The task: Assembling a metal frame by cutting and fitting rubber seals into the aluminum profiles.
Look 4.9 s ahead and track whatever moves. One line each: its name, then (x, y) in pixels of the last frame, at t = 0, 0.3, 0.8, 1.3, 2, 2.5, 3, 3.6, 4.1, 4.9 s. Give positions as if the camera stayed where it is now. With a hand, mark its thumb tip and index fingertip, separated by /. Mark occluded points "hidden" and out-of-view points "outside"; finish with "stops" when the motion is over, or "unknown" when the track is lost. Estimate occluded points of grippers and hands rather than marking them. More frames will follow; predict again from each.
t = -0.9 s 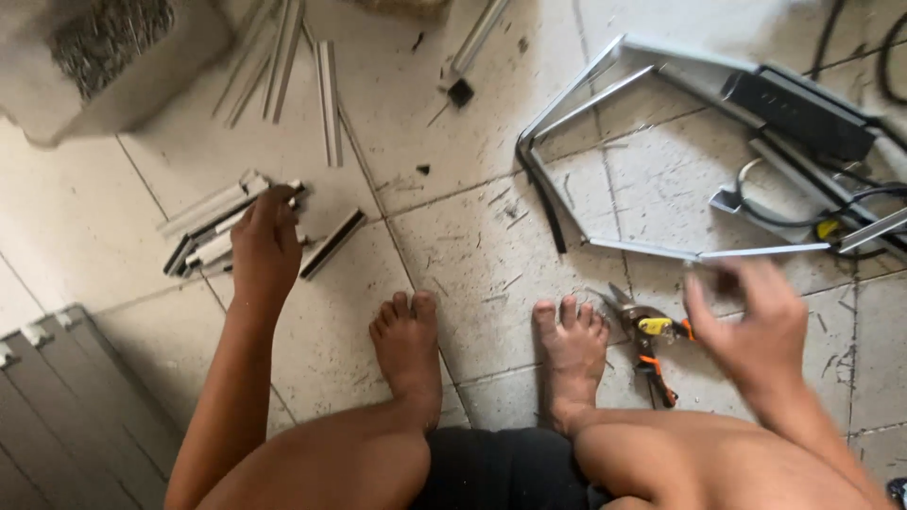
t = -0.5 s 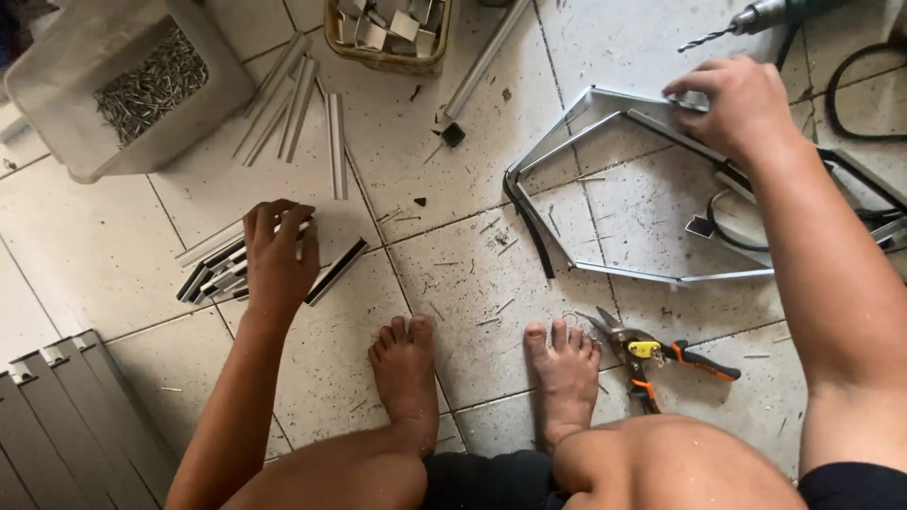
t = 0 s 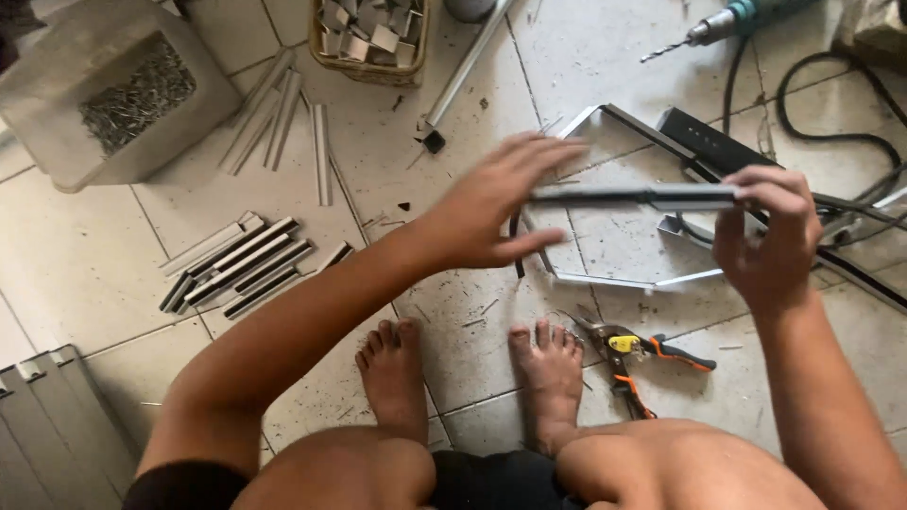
segmented aluminum profile with black rubber seal: (666, 195) (687, 227) (648, 182) (658, 187) (627, 192) (621, 192) (612, 196) (607, 188) (610, 194) (617, 187)
left hand: (561, 234)/(571, 158) (585, 290)/(587, 293) (545, 279)/(560, 301) (545, 275)/(541, 304) (535, 286)/(547, 292) (518, 312)/(514, 308) (516, 318)/(508, 318) (522, 320)/(512, 322) (512, 326)/(528, 311) (503, 331)/(529, 303)
right hand: (723, 186)/(745, 189) (712, 209)/(726, 197) (601, 242)/(587, 244) (640, 202)/(633, 211) (567, 255)/(562, 256) (559, 254)/(566, 280) (549, 265)/(553, 289) (548, 267)/(558, 294) (546, 262)/(550, 288) (552, 257)/(553, 278)

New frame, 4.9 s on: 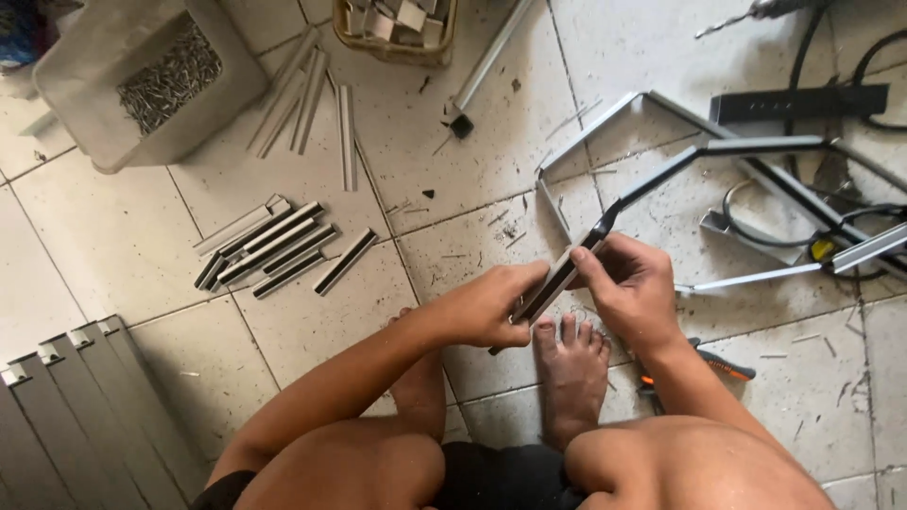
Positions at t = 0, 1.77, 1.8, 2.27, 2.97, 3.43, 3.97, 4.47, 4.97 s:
segmented aluminum profile with black rubber seal: (655, 178) hidden hidden hidden (649, 151) (657, 178) (639, 152) (603, 142) (580, 144)

